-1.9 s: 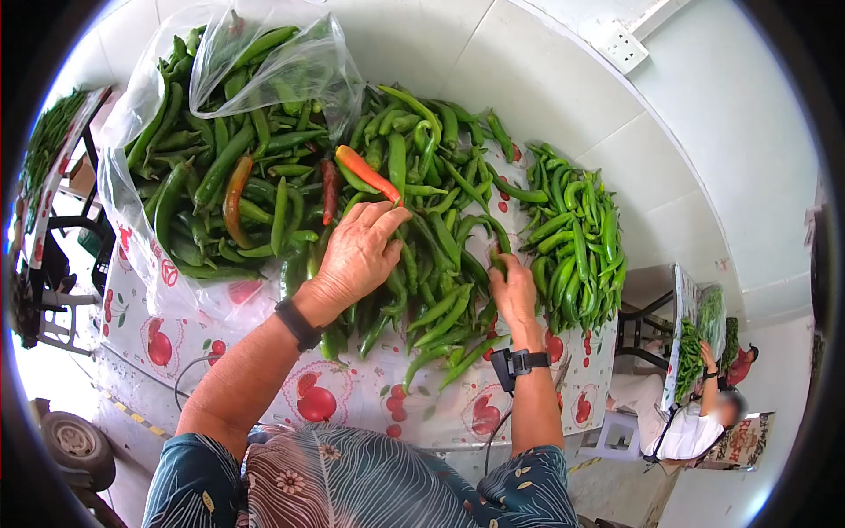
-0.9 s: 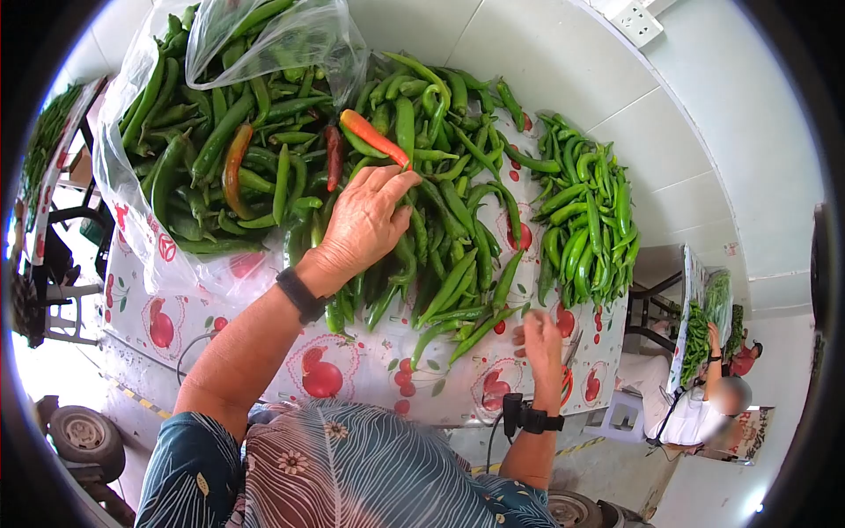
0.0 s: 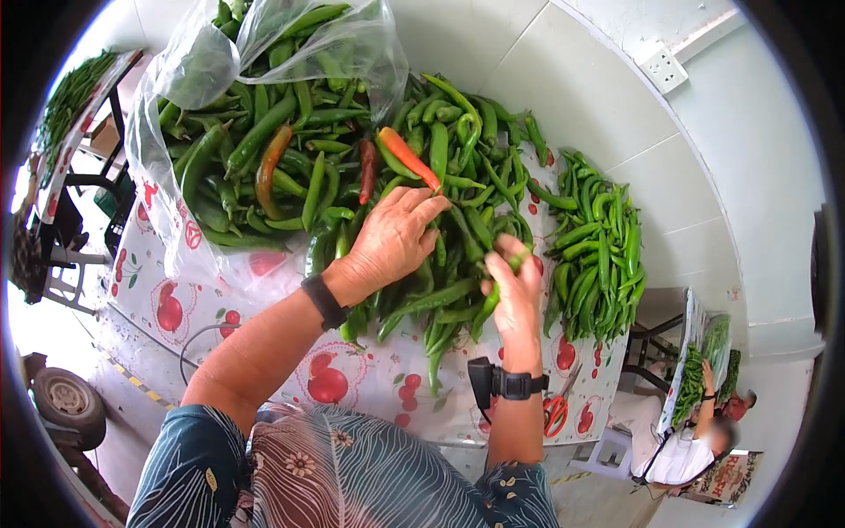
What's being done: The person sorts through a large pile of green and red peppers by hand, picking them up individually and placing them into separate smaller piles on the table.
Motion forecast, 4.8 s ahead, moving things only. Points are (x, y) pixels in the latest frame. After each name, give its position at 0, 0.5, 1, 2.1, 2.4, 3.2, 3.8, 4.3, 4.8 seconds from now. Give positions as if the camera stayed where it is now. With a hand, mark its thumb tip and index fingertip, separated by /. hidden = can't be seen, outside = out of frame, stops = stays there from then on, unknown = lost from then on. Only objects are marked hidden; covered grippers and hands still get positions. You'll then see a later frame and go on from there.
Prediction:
slender green pepper: (494, 296) (490, 265) (490, 265) (490, 265) (490, 265) hidden hidden hidden hidden
thick green pepper: hidden hidden hidden hidden hidden (590, 300) (577, 299) (549, 284) (514, 269)
right hand: (489, 257)/(498, 240) (513, 206)/(519, 187) (523, 256)/(536, 245) (521, 205)/(526, 191) (514, 253)/(513, 243) (593, 309)/(601, 302) (566, 311)/(583, 304) (545, 307)/(562, 291) (511, 307)/(528, 279)

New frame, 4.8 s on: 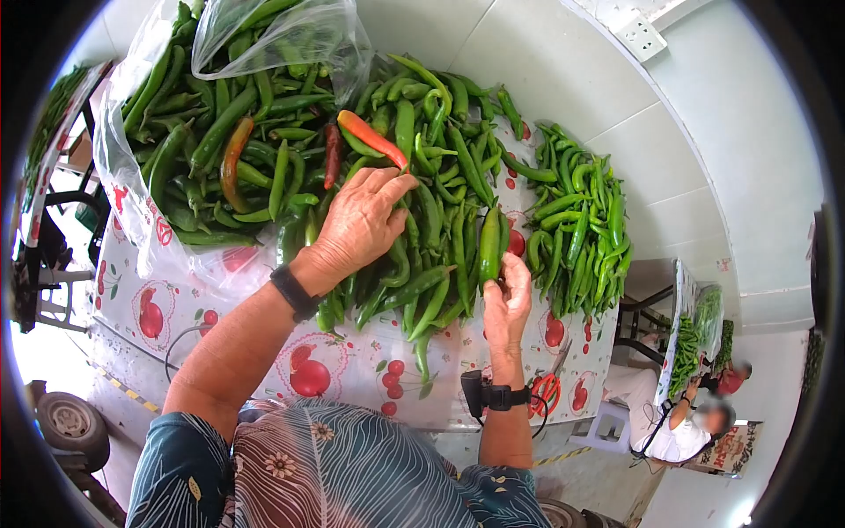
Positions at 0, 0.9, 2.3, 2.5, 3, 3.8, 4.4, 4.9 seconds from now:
thick green pepper: (490, 244) (456, 229) (456, 239) stops
handful of green peppers: hidden hidden (541, 290) (549, 287) (514, 228) hidden hidden hidden
right hand: (491, 285)/(507, 254) (466, 263)/(476, 240) (544, 292)/(566, 267) (552, 290)/(573, 265) (525, 244)/(540, 208) (558, 256)/(567, 244) (520, 255)/(547, 230) (524, 251)/(542, 218)

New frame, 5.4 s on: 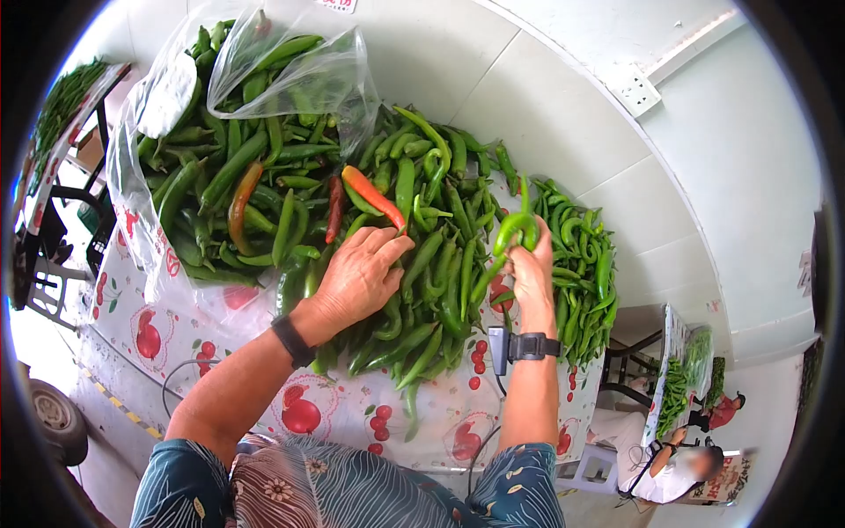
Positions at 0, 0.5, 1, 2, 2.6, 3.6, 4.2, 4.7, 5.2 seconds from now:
curled green pepper: (515, 227) (441, 206) stops
thin green pepper: hidden hidden hidden hidden hidden (503, 232) (511, 209) hidden hidden
right hand: (510, 248)/(529, 217) (530, 233)/(549, 214) (525, 259)/(546, 233) (508, 314)/(507, 292) (522, 265)/(535, 248) (494, 246)/(499, 231) (499, 213)/(502, 205) (509, 187)/(512, 179) (523, 312)/(532, 295)

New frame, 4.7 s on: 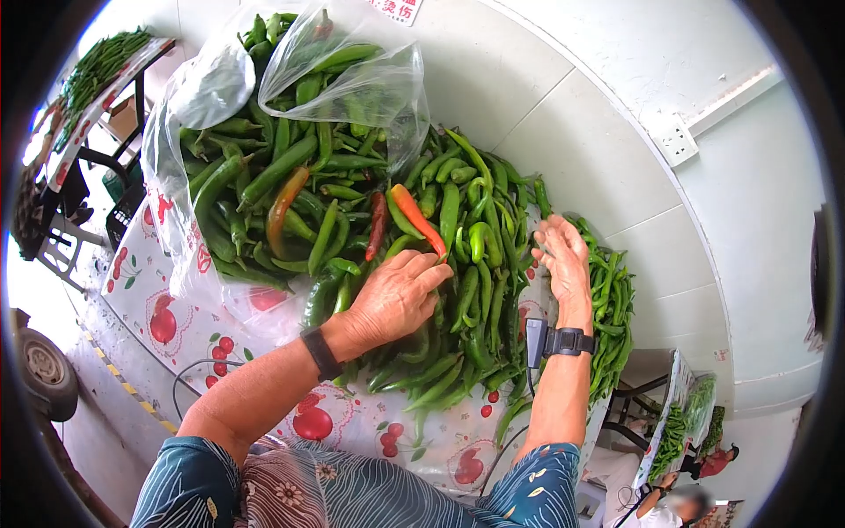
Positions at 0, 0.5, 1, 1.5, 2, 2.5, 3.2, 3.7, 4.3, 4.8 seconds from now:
light green pepper: hidden hidden hidden hidden hidden hidden (491, 335) (513, 323) stops
hooked green pepper: hidden hidden hidden hidden hidden hidden (531, 284) (489, 272) stops
curved glossy green pepper: hidden hidden (568, 290) (568, 290) (568, 290) (568, 290) (568, 290) (568, 290) (548, 239) hidden
right hand: (549, 227)/(551, 218) (544, 348)/(554, 332) (513, 357)/(529, 342) (509, 372)/(520, 358) (534, 374)/(543, 365) (514, 345)/(520, 328) (520, 303)/(535, 281) (567, 297)/(587, 286) (548, 270)/(555, 260) (558, 266)/(580, 259)

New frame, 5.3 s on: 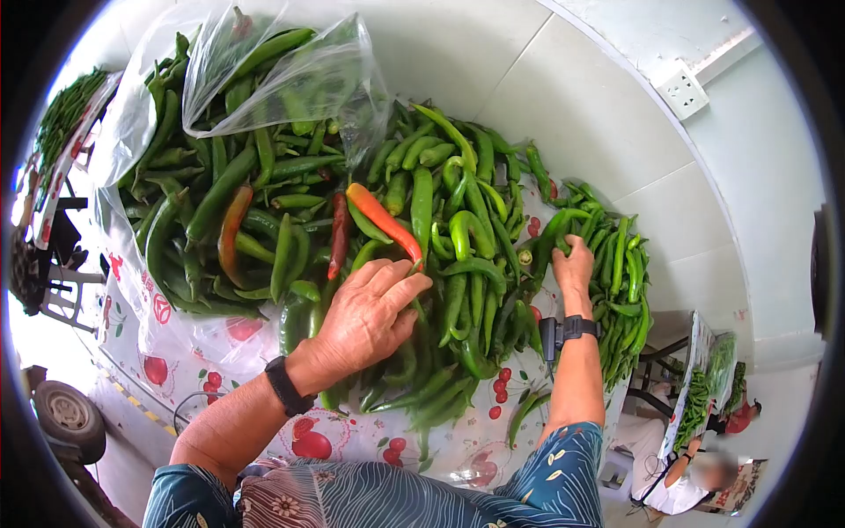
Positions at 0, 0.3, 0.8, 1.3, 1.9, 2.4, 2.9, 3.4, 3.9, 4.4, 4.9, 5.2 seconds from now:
plump bent green pepper: (562, 222) (550, 218) (535, 225) (505, 269) stops
long dark green pepper with stem: hidden hidden hidden (365, 297) (213, 406) (230, 402) (245, 398) (257, 418) (245, 405) (253, 403) stops
left hand: (407, 316)/(426, 279) (407, 316)/(427, 282) (407, 314)/(425, 282) (377, 309)/(395, 269) (223, 410)/(232, 372) (241, 395)/(248, 344) (243, 367)/(260, 339) (262, 429)/(267, 398) (251, 404)/(256, 391) stops
right hand: (557, 249)/(567, 238) (540, 238)/(553, 221) (535, 241)/(540, 224) (537, 321)/(548, 291) (373, 466)/(373, 449) (384, 448)/(383, 439) (387, 444)/(385, 439) (386, 448)/(382, 444) (381, 461)/(382, 447) (478, 470)/(481, 451) (533, 392)/(549, 370) (516, 338)/(539, 324)

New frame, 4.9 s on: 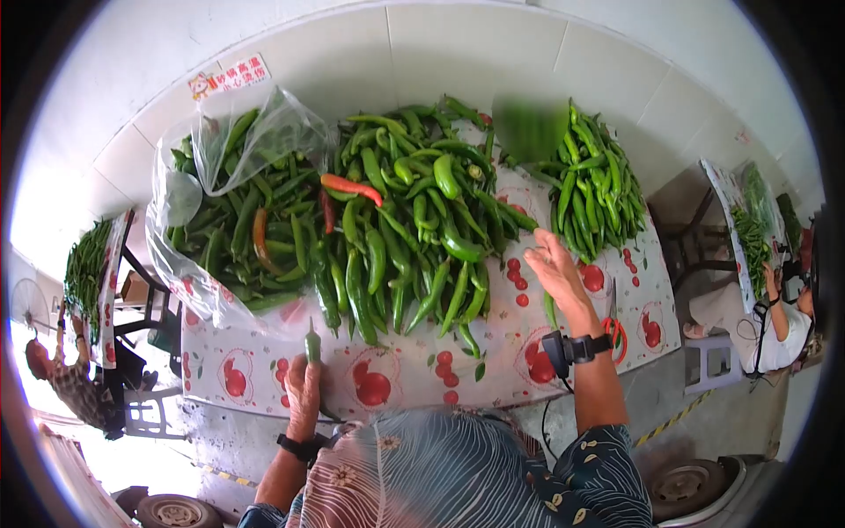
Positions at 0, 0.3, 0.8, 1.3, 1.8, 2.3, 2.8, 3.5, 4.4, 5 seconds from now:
long dark green pepper with stem: (313, 363) (312, 361) (311, 357) (312, 358) (311, 356) (315, 354) (342, 266) (412, 197) stops
pair of large green peppers: (518, 218) (518, 218) (519, 221) (501, 212) (447, 237) stops
slim curved green pepper: (549, 308) (549, 308) (549, 308) (549, 308) (549, 308) (552, 283) (500, 258) hidden hidden hidden
left hand: (314, 362)/(316, 362) (312, 361)/(317, 359) (314, 359)/(317, 358) (313, 357)/(318, 360) (313, 357)/(317, 359) (315, 355)/(320, 358) (350, 287)/(339, 253) (414, 219)/(427, 200) stops
right hand: (527, 254)/(537, 235) (496, 226)/(514, 209) (506, 241)/(516, 231) (487, 236)/(510, 201) (468, 258)/(473, 233) (546, 297)/(566, 278) (500, 274)/(508, 256) (494, 267)/(501, 249) (527, 135)/(540, 119) (495, 163)/(487, 142)

